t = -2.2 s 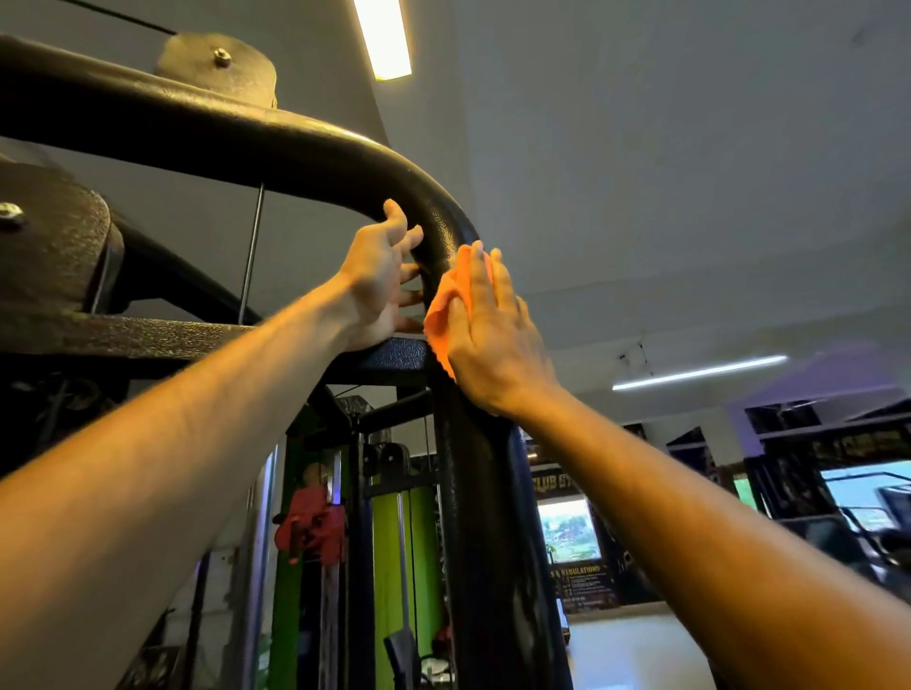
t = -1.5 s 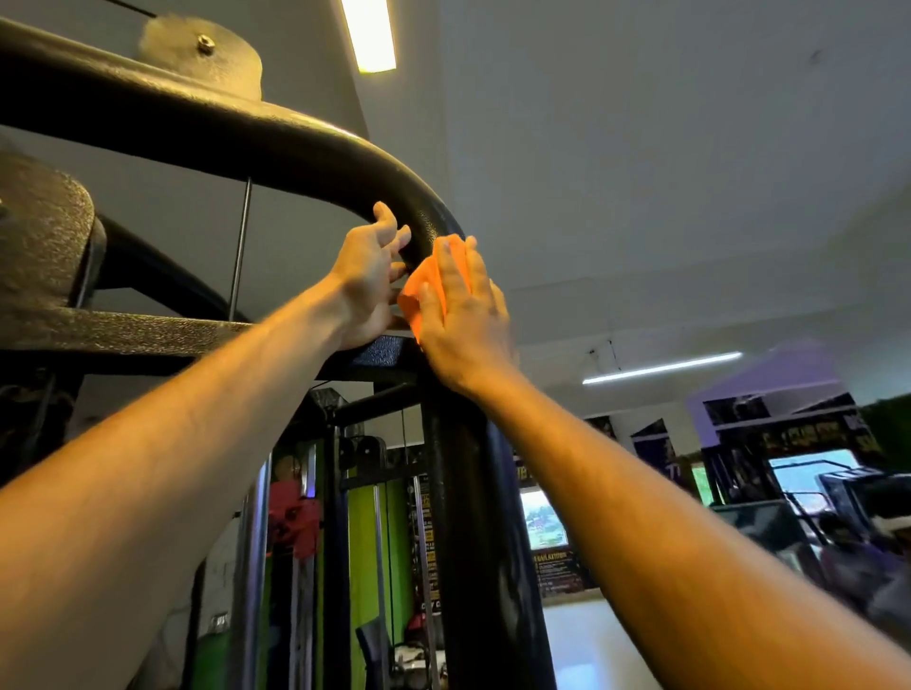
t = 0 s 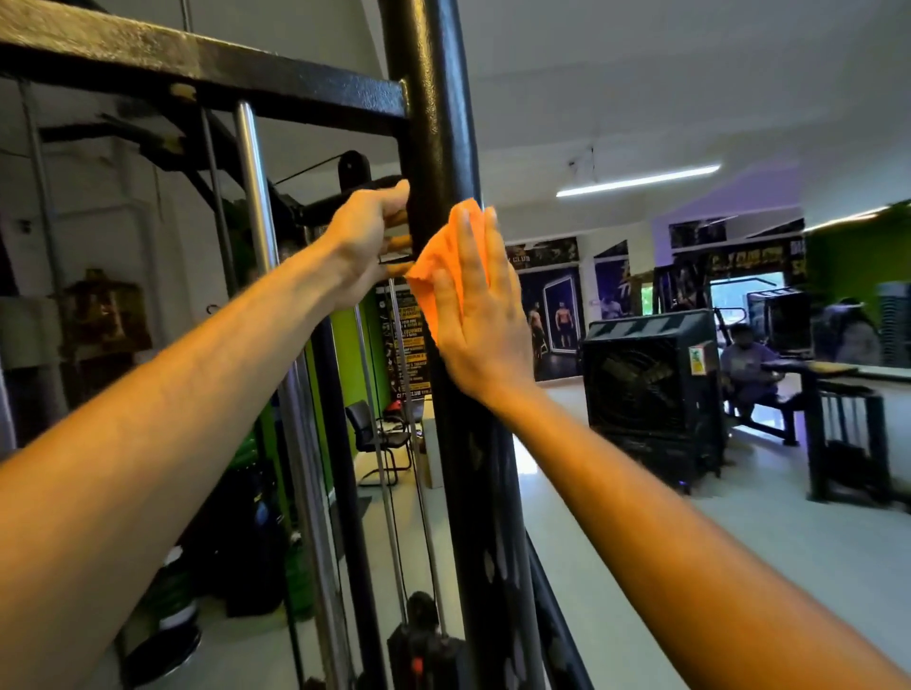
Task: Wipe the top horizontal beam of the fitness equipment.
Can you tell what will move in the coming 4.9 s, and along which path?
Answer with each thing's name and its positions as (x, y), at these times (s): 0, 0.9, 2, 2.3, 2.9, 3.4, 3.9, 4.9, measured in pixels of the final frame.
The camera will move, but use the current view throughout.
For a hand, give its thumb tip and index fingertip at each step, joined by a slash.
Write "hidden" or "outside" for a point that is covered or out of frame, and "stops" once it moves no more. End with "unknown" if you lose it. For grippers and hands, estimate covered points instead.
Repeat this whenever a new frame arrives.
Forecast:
orange cleaning cloth: (448, 259) (453, 317) (473, 426) (498, 567) (493, 493) (495, 576) (508, 638) outside
left hand: (408, 189)/(435, 208) (420, 273)/(417, 250) (452, 394)/(429, 375) (452, 438)/(428, 419) (463, 484)/(437, 456) (463, 518)/(442, 490) (472, 570)/(460, 545) outside/(472, 662)
right hand: (440, 273)/(473, 208) (446, 322)/(472, 262) (469, 445)/(494, 387) (477, 587)/(512, 519) (477, 509)/(513, 453) (479, 592)/(518, 531) (489, 655)/(531, 594) outside

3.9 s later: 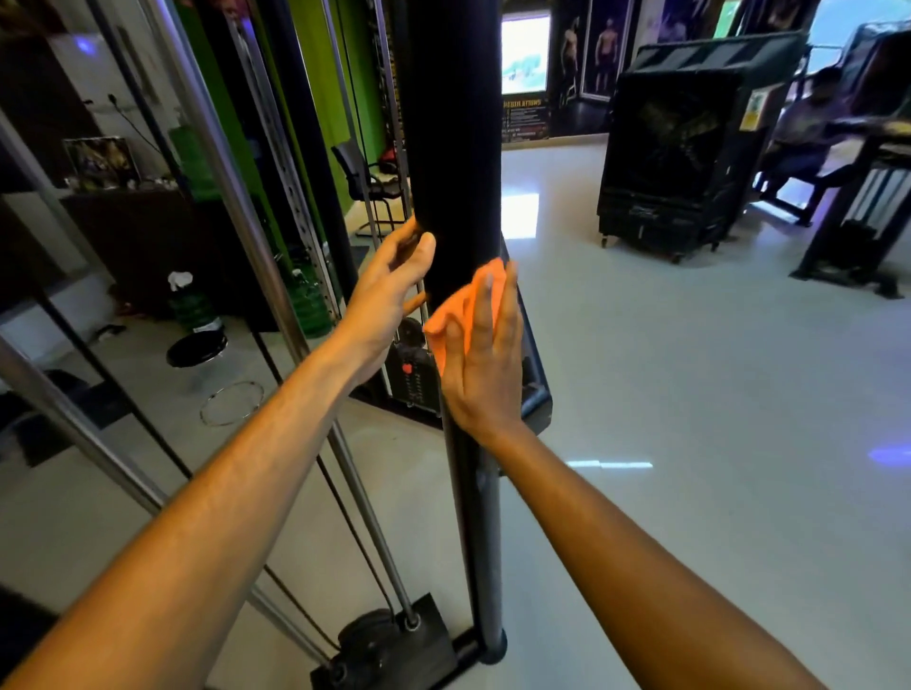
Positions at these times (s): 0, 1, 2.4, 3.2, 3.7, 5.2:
orange cleaning cloth: (465, 307) (492, 422) (490, 468) (481, 547) (481, 565) (487, 588)
left hand: (434, 245)/(424, 222) (462, 353)/(434, 337) (450, 432)/(441, 413) (463, 514)/(466, 503) (468, 527)/(462, 508) (462, 575)/(465, 556)
right hand: (445, 322)/(495, 269) (467, 455)/(486, 405) (457, 491)/(480, 457) (469, 558)/(486, 530) (475, 573)/(491, 543) (480, 592)/(502, 567)

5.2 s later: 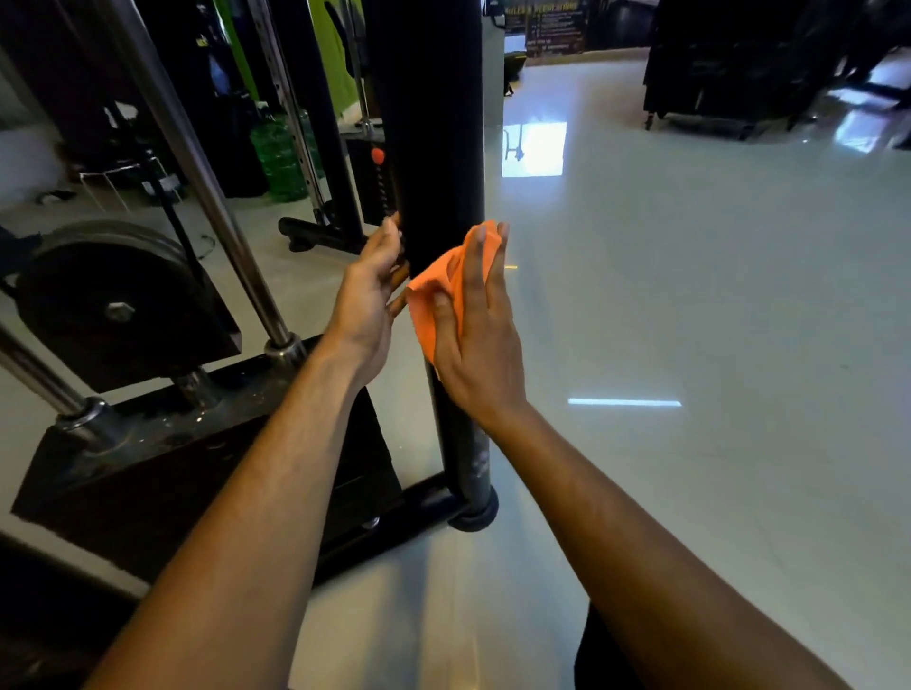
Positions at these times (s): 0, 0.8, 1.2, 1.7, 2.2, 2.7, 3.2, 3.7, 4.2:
orange cleaning cloth: (451, 282) (461, 365) (464, 400) (465, 423) (471, 428) (477, 453) (474, 485) (472, 481) (471, 500)
left hand: (393, 232)/(409, 222) (428, 289)/(443, 282) (433, 362)/(437, 343) (435, 379)/(446, 369) (434, 391)/(434, 375) (435, 394)/(450, 384) (444, 431)/(456, 429) (443, 459)/(456, 447) (442, 458)/(455, 447)
right hand: (436, 289)/(487, 231) (447, 366)/(495, 318) (453, 407)/(493, 362) (451, 427)/(497, 385) (440, 453)/(498, 394) (467, 460)/(495, 422) (463, 500)/(485, 464) (456, 487)/(490, 458) (466, 502)/(490, 473)

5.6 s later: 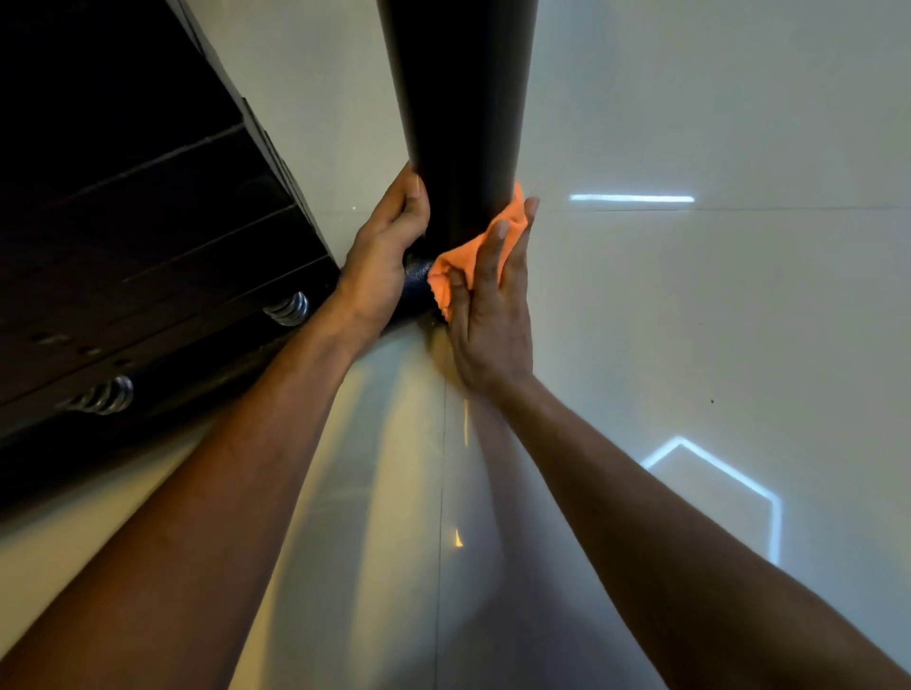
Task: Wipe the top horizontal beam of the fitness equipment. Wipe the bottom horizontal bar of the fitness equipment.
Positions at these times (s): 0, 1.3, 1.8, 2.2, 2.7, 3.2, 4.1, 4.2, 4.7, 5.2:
orange cleaning cloth: (475, 256) (621, 260) hidden hidden hidden hidden hidden hidden hidden hidden
left hand: (432, 184)/(451, 167) (498, 237)/(471, 224) unknown
right hand: (456, 267)/(514, 210) (625, 257)/(631, 165) unknown

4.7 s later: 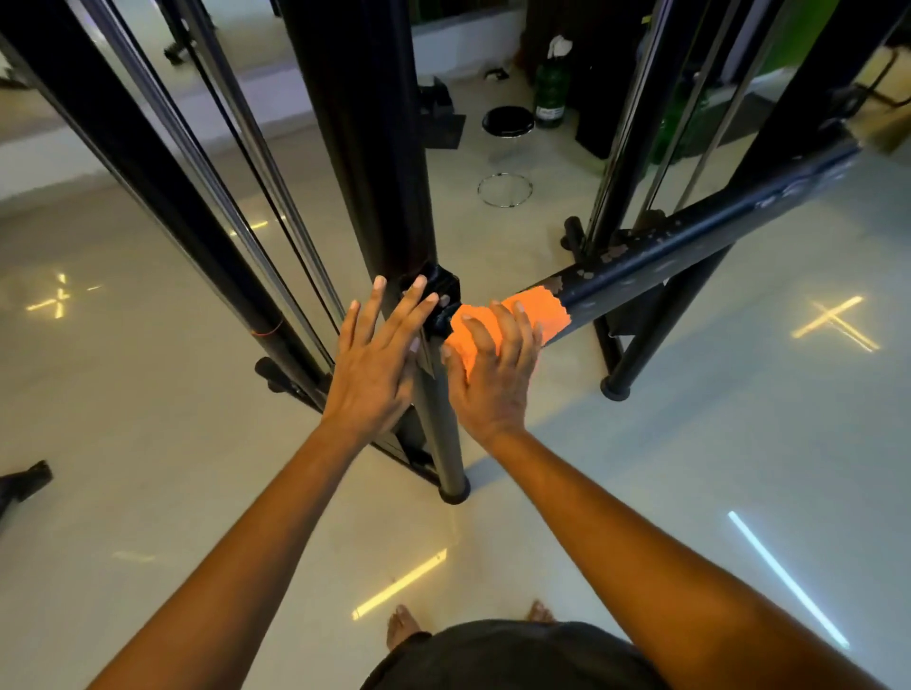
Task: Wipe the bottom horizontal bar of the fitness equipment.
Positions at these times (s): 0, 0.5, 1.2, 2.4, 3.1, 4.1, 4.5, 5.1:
orange cleaning cloth: (507, 324) (497, 333) (502, 334) (586, 298) (581, 291) (642, 262) (621, 277) (572, 313)
left hand: (411, 343)/(423, 292) (418, 332)/(431, 284) (429, 338)/(432, 286) (512, 331)/(499, 300) (500, 324)/(496, 304) (540, 303)/(536, 285) (525, 301)/(534, 285) (500, 334)/(495, 298)
right hand: (453, 341)/(477, 312) (456, 339)/(485, 311) (475, 361)/(488, 315) (558, 310)/(548, 277) (554, 319)/(545, 291) (597, 289)/(610, 245) (571, 322)/(585, 281) (537, 348)/(540, 303)

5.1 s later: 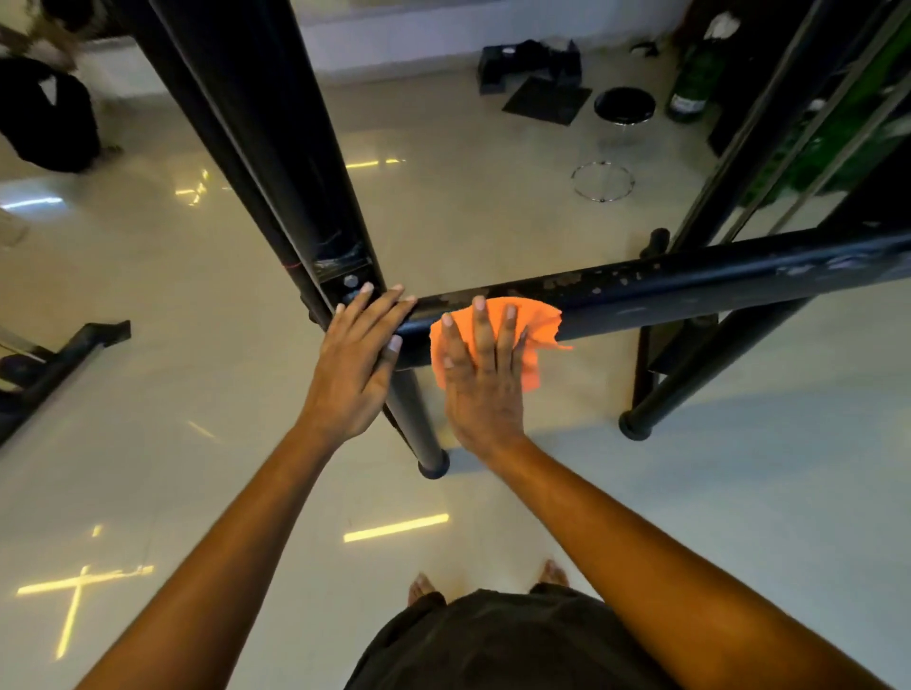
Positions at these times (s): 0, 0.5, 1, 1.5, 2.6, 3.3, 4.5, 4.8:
orange cleaning cloth: (495, 334) (493, 331) (566, 304) (631, 293) (678, 281) (757, 269) (837, 258) (845, 255)
left hand: (394, 334)/(405, 295) (385, 342)/(399, 300) (448, 330)/(453, 297) (531, 309)/(528, 280) (566, 304)/(557, 268) (603, 307)/(610, 270) (735, 268)/(722, 242) (765, 264)/(756, 240)
right hand: (450, 359)/(457, 314) (445, 344)/(465, 298) (517, 310)/(520, 273) (573, 304)/(577, 265) (623, 299)/(624, 260) (714, 279)/(712, 244) (777, 286)/(791, 244) (788, 263)/(785, 230)

